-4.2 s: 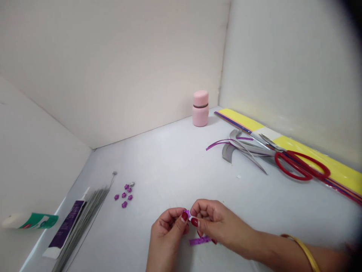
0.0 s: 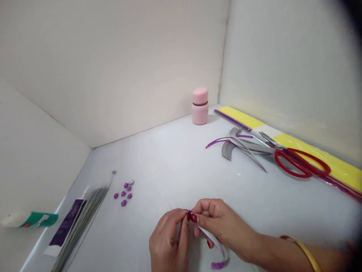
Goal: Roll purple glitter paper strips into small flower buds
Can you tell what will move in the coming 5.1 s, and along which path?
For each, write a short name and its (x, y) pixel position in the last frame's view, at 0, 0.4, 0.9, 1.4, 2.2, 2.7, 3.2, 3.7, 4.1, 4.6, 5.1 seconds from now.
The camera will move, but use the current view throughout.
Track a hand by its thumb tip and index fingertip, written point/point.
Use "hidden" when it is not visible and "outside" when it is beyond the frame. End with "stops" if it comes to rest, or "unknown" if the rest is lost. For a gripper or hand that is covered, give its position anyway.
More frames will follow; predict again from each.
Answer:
left hand: (183, 219)/(190, 216) (183, 220)/(188, 215) (188, 218)/(190, 211) (187, 212)/(190, 210) (188, 212)/(187, 213) (191, 215)/(188, 207) (189, 218)/(188, 208) (189, 215)/(190, 210) (190, 218)/(193, 211) (190, 212)/(191, 219) (184, 221)/(193, 215)
right hand: (188, 216)/(193, 224) (189, 213)/(192, 226) (191, 211)/(192, 221) (192, 209)/(195, 221) (188, 213)/(193, 221) (190, 214)/(194, 222) (189, 214)/(194, 221) (189, 211)/(194, 220) stops

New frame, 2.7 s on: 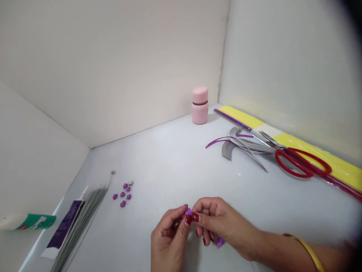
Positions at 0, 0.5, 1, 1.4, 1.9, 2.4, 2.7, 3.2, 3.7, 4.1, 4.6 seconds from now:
left hand: (190, 216)/(187, 209) (189, 220)/(188, 209) (189, 216)/(190, 211) (190, 220)/(193, 213) (189, 213)/(190, 220) (184, 223)/(193, 217) (189, 219)/(189, 209) (192, 217)/(189, 211) (187, 215)/(189, 216) (187, 223)/(194, 214) (189, 214)/(190, 219)

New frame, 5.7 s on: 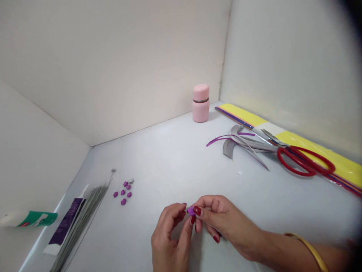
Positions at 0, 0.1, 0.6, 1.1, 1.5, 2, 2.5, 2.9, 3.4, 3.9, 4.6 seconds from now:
purple glitter paper strip: (191, 211) (191, 211) (191, 211) (191, 225) (190, 213) (189, 212) (191, 209) (191, 209) (191, 213) stops
left hand: (187, 218)/(190, 211) (190, 218)/(192, 211) (189, 210)/(194, 215) (188, 218)/(189, 222) (188, 210)/(191, 207) (187, 216)/(190, 216) (189, 215)/(193, 209) (191, 212)/(195, 215) (189, 211)/(192, 211) (189, 220)/(194, 214) (190, 217)/(192, 211)
right hand: (192, 209)/(193, 219) (192, 209)/(194, 222) (189, 212)/(194, 222) (189, 221)/(198, 232) (191, 210)/(195, 223) (190, 216)/(194, 227) (191, 208)/(191, 220) (190, 210)/(193, 222) (191, 210)/(195, 224) (191, 208)/(195, 222) (191, 210)/(197, 220)

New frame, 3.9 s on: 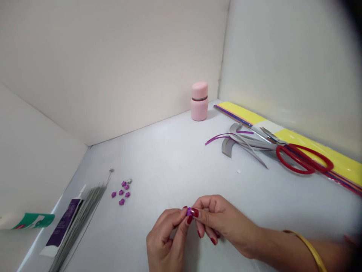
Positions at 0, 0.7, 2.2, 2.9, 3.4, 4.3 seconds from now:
left hand: (188, 220)/(193, 214) (189, 216)/(190, 211) (190, 217)/(189, 208) (188, 214)/(190, 213) (187, 215)/(188, 207) (186, 212)/(186, 212)
right hand: (189, 208)/(194, 222) (190, 210)/(195, 220) (190, 208)/(191, 217) (187, 212)/(195, 221) (188, 210)/(191, 221) (187, 216)/(193, 223)

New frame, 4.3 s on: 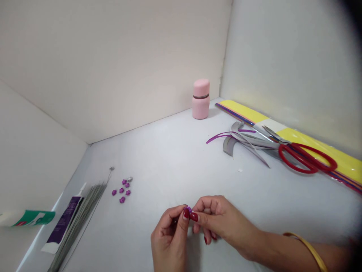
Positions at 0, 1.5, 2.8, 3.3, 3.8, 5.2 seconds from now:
left hand: (187, 210)/(187, 211) (192, 213)/(194, 214) (186, 214)/(195, 218) (188, 213)/(188, 219) (189, 212)/(190, 217) (188, 211)/(190, 221)
right hand: (188, 215)/(194, 222) (189, 210)/(193, 218) (187, 215)/(193, 223) (187, 219)/(193, 228) (192, 221)/(195, 226) (191, 215)/(192, 225)

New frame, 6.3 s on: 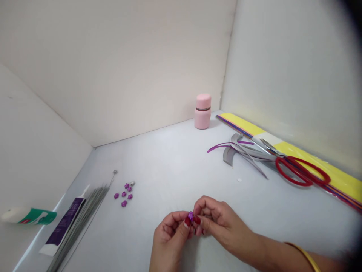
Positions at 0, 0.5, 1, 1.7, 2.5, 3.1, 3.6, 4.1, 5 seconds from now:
left hand: (193, 218)/(192, 217) (193, 217)/(193, 221) (196, 221)/(200, 217) (193, 219)/(195, 218) (194, 218)/(194, 216) (191, 219)/(189, 214) (193, 218)/(189, 215) (195, 219)/(190, 215) (197, 221)/(194, 217)
right hand: (194, 217)/(197, 221) (193, 213)/(195, 218) (195, 213)/(197, 217) (197, 211)/(198, 214) (195, 214)/(194, 209) (197, 220)/(193, 216) (197, 217)/(199, 224) (208, 226)/(193, 222) (198, 218)/(198, 221)

